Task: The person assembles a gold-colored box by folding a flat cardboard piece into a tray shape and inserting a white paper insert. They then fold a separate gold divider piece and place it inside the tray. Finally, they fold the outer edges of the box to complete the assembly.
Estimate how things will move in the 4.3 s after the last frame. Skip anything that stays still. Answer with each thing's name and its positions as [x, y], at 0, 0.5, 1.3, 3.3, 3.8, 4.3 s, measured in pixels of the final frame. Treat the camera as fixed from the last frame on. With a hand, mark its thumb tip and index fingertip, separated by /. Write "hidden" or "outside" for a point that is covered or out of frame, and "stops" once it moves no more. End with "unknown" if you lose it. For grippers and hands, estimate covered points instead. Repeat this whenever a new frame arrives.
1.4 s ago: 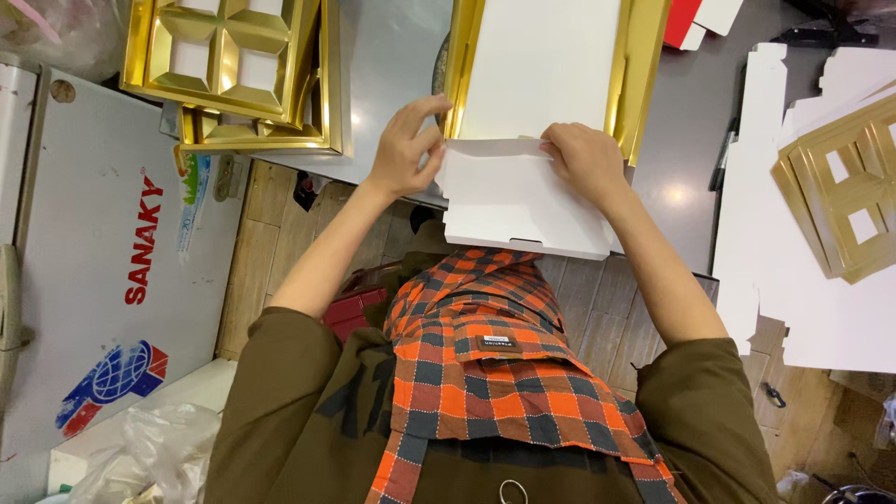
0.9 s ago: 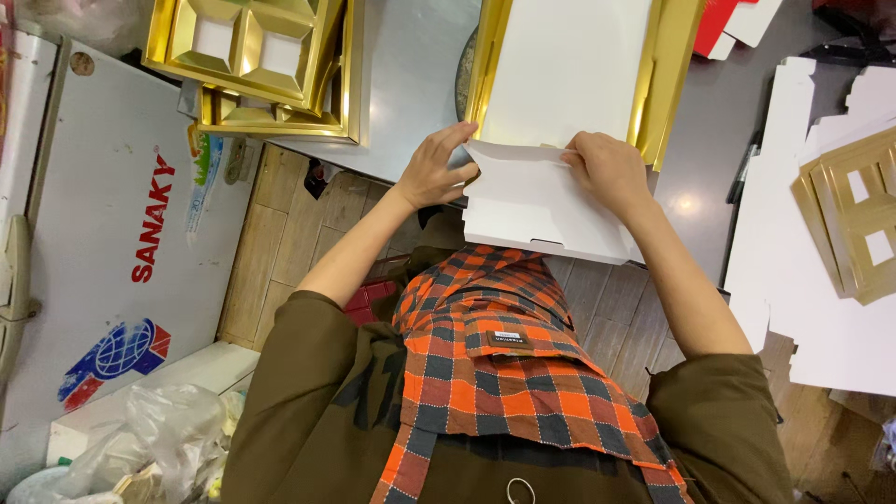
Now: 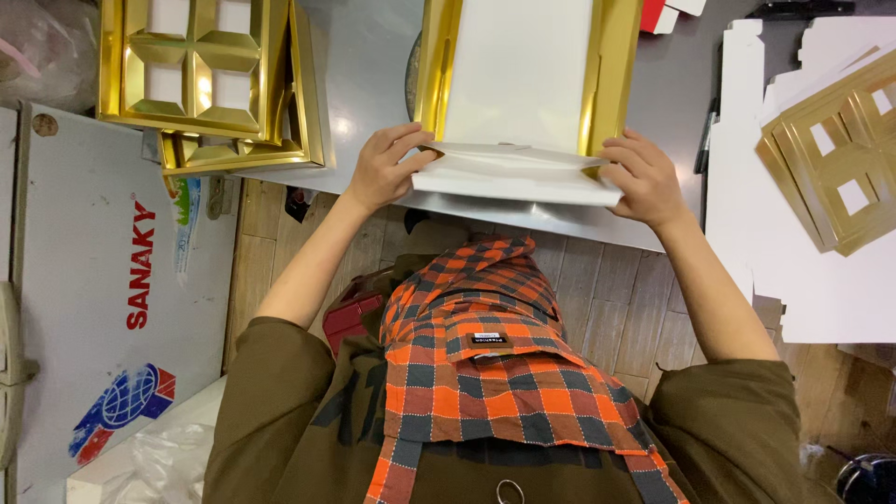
gold and white cardboard box tray: [522, 77] [504, 60] [444, 101] [479, 144] [512, 148] [515, 142]
left hand: [413, 160]/[429, 153] [491, 175]/[491, 136] [563, 131]/[580, 69] unknown
right hand: [593, 183]/[605, 173] [617, 117]/[664, 86] [601, 75]/[614, 34] [598, 71]/[598, 43] [618, 13]/[615, 1] [633, 24]/[630, 17]

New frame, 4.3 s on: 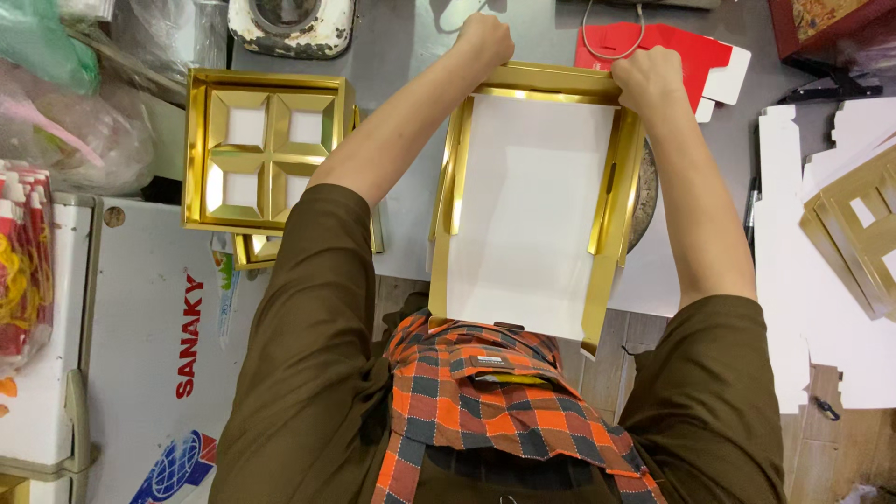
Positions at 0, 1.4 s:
left hand: [482, 61]/[487, 59] [447, 184]/[489, 162]
right hand: [634, 91]/[631, 85] [633, 208]/[601, 192]

